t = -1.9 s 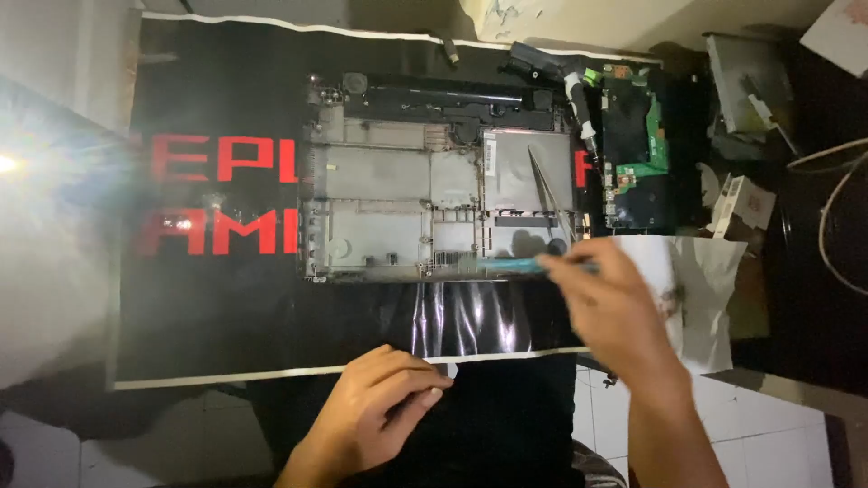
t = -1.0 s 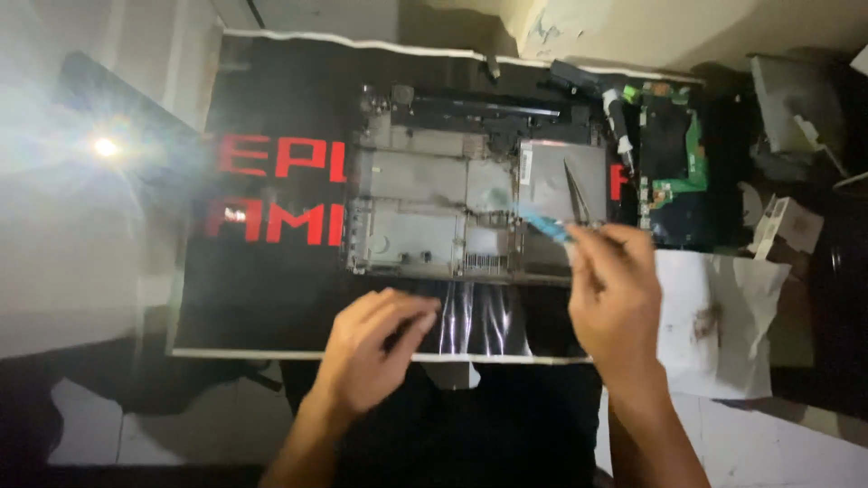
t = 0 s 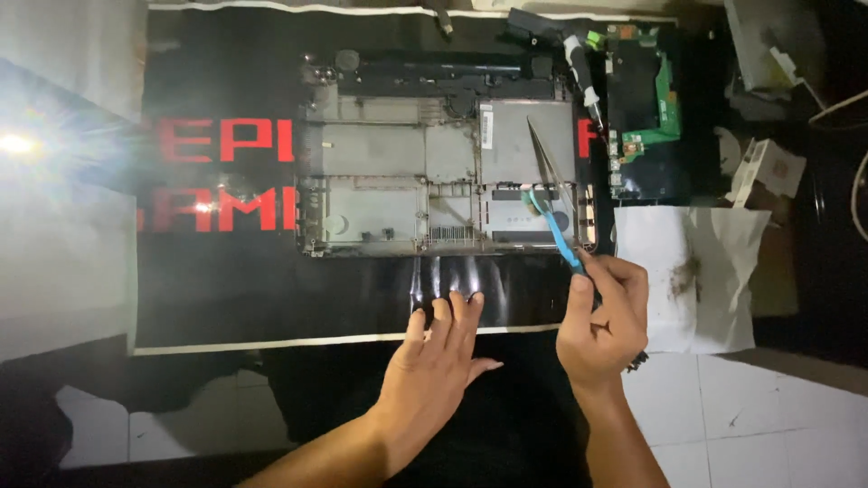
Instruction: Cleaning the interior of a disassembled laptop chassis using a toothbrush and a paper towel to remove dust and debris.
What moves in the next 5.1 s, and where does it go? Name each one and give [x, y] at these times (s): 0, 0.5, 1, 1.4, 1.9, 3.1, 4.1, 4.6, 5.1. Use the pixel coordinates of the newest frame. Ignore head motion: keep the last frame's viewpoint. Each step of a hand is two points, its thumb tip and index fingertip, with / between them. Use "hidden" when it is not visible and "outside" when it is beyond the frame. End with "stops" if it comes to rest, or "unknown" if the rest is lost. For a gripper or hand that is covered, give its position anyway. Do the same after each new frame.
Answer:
blue toothbrush: [563, 245] [738, 269] [776, 291] [715, 278] [654, 271] [619, 240] [624, 238] [710, 301] [748, 323]
left hand: [492, 359]/[465, 295] [668, 321]/[658, 307] [699, 281]/[740, 232] [588, 367]/[579, 297] [468, 323]/[440, 266] [278, 238]/[237, 185] [303, 191]/[260, 132] [589, 180]/[678, 211] [650, 219]/[704, 269]
right hand: [576, 278]/[581, 255] [733, 301]/[742, 282] [775, 336]/[772, 325] [713, 315]/[722, 291] [659, 308]/[658, 292] [629, 274]/[623, 250] [633, 275]/[631, 254] [723, 342]/[722, 321] [759, 353]/[759, 335]

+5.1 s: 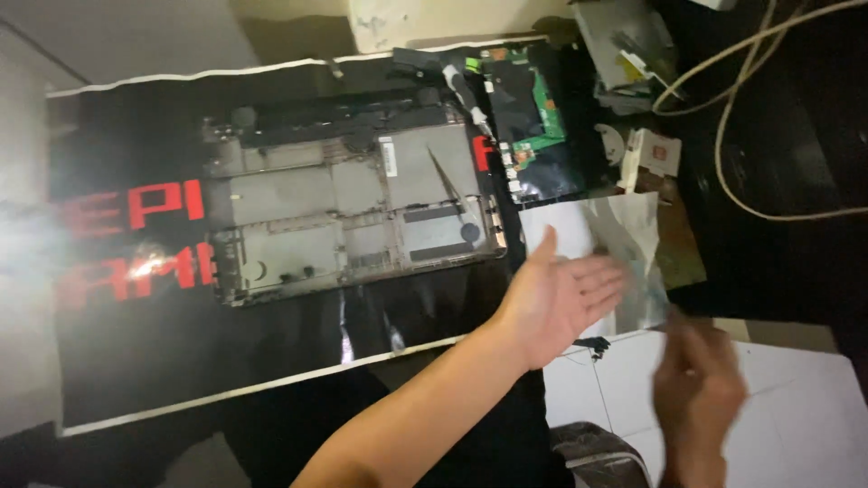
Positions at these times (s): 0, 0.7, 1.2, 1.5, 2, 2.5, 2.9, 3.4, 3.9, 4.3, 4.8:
blue toothbrush: [662, 305] [700, 288] [695, 283] [686, 276] [675, 268] [408, 258] [375, 264] [375, 277] [372, 274] [381, 270] [397, 264]
left hand: [549, 229]/[612, 264] [662, 237]/[627, 290] [635, 252]/[632, 205] [629, 213]/[626, 269] [641, 257]/[633, 253] [353, 247]/[358, 221] [329, 253]/[297, 218] [329, 241]/[297, 226] [315, 227]/[318, 225] [319, 208]/[335, 209] [316, 201]/[328, 207]
right hand: [677, 331]/[672, 315] [712, 328]/[715, 311] [707, 318]/[713, 311] [701, 313]/[705, 314] [678, 309]/[684, 294] [432, 283]/[415, 267] [397, 285]/[381, 267] [387, 299]/[375, 281] [378, 305]/[375, 273] [383, 301]/[385, 276] [400, 295]/[402, 272]

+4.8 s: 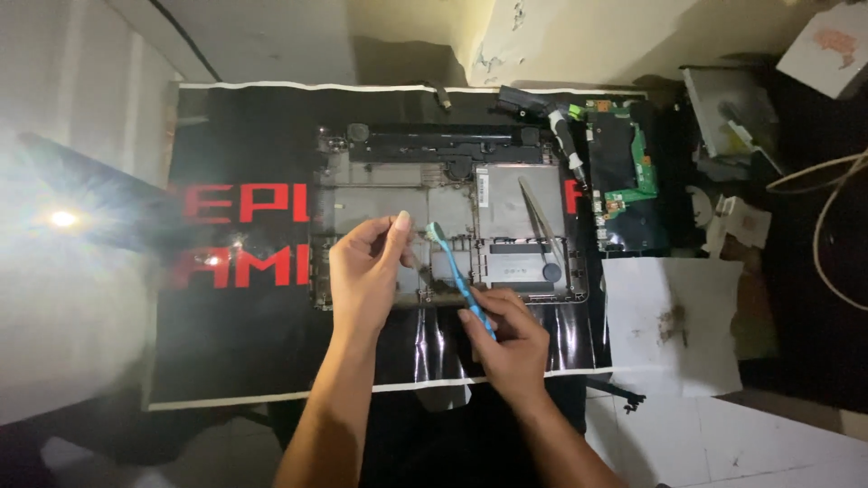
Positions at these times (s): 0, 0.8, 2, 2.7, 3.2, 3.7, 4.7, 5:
blue toothbrush: [465, 290] [752, 328] [742, 331] [781, 334] [736, 302] [694, 274] [525, 147] [535, 137]
left hand: [403, 221]/[411, 227] [718, 320]/[700, 312] [693, 267]/[694, 238] [743, 294]/[757, 273] [694, 270]/[697, 261] [671, 270]/[687, 226] [391, 129]/[395, 119] [371, 131]/[372, 130]
right hand: [464, 321]/[469, 298] [766, 368]/[763, 353] [723, 348]/[715, 310] [765, 364]/[777, 333] [711, 324]/[709, 299] [680, 273]/[668, 274] [508, 172]/[507, 136] [531, 150]/[519, 121]

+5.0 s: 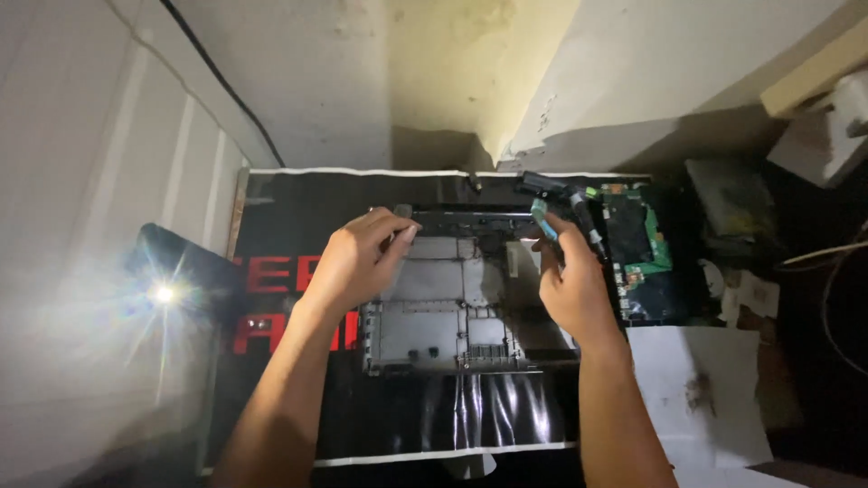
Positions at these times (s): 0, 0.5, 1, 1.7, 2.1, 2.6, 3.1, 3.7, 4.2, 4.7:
blue toothbrush: [552, 235] [523, 243] [502, 248] [434, 272] [531, 297] [553, 372] [542, 286] [570, 367] [579, 282] [555, 220]
metal tweezers: [547, 289] [547, 289] [547, 289] [547, 289] [547, 289] [547, 289] [547, 289] [572, 355] hidden hidden
black and gray laptop chassis: [472, 290] [472, 290] [472, 290] [472, 290] [472, 290] [472, 290] [472, 290] [465, 293] [468, 304] [459, 306]
left hand: [414, 234]/[414, 231] [356, 221]/[352, 217] [397, 241]/[390, 254] [522, 388]/[491, 384] [447, 328]/[445, 327] [360, 319]/[321, 352] [421, 402]/[450, 400] [426, 365]/[445, 386] [423, 376]/[439, 392] [413, 385]/[431, 405]
right hand: [549, 245]/[538, 221] [528, 254]/[526, 239] [510, 261]/[508, 243] [456, 278]/[442, 269] [567, 340]/[558, 300] [562, 383]/[574, 357] [554, 299]/[560, 277] [570, 378]/[575, 356] [583, 292]/[602, 276] [569, 235]/[587, 238]

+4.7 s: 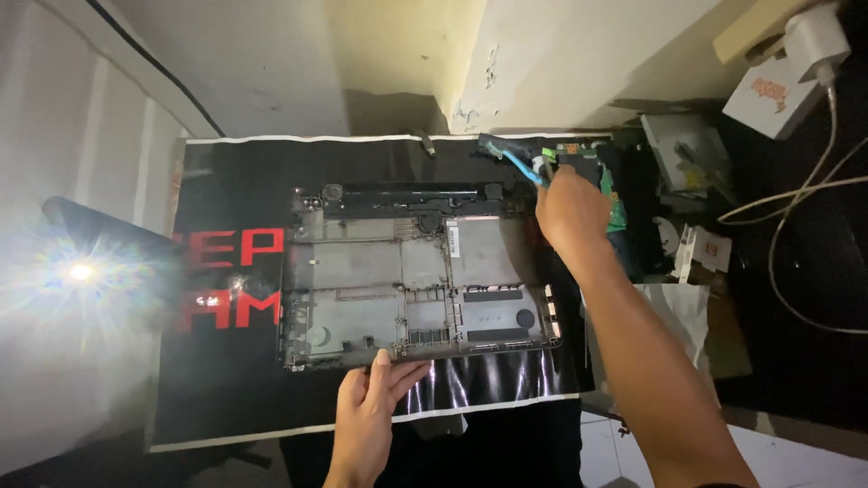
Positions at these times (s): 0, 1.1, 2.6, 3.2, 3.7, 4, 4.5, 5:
blue toothbrush: [529, 174] [586, 214] [537, 244] [536, 245] [524, 252] [523, 255] [502, 256] [487, 256]
left hand: [377, 355]/[398, 375] [382, 375]/[404, 400] [382, 383]/[401, 404] [382, 377]/[404, 400] stops
right hand: [543, 189]/[562, 191] [588, 237]/[598, 232] [537, 275]/[542, 259] [536, 271]/[541, 253] [529, 286]/[529, 267] [528, 287]/[531, 273] [510, 287]/[513, 270] [494, 282]/[493, 267]

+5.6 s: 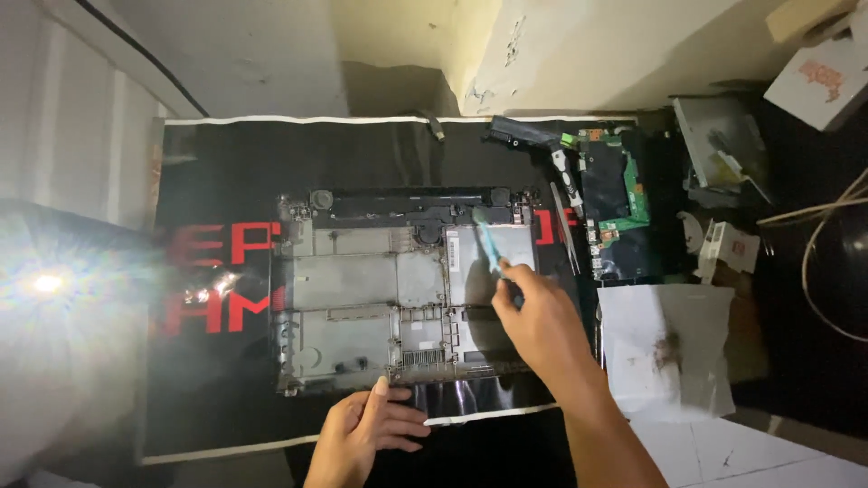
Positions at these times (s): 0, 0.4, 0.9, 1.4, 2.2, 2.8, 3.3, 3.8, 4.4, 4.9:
blue toothbrush: [495, 260] [453, 258] [442, 270] [454, 267] [452, 275] [530, 275] [502, 283] stops
metal tweezers: [564, 229] [564, 229] [564, 229] [564, 229] [564, 229] [564, 229] [584, 207] [470, 301] [464, 291] [473, 267]
left hand: [380, 377]/[404, 401] [379, 380]/[405, 400] [380, 382]/[406, 402] [382, 381]/[407, 401] [382, 380]/[408, 399] [383, 385]/[410, 405] [401, 389]/[417, 406] [405, 394]/[420, 408] [408, 399]/[421, 413] [413, 398]/[426, 405]
right hand: [501, 290]/[504, 273] [468, 289]/[469, 274] [471, 300]/[462, 279] [485, 290]/[480, 282] [504, 306]/[495, 277] [551, 295]/[559, 286] [571, 241]/[578, 231] [457, 279]/[455, 270] [457, 271]/[452, 262] [464, 260]/[461, 251]

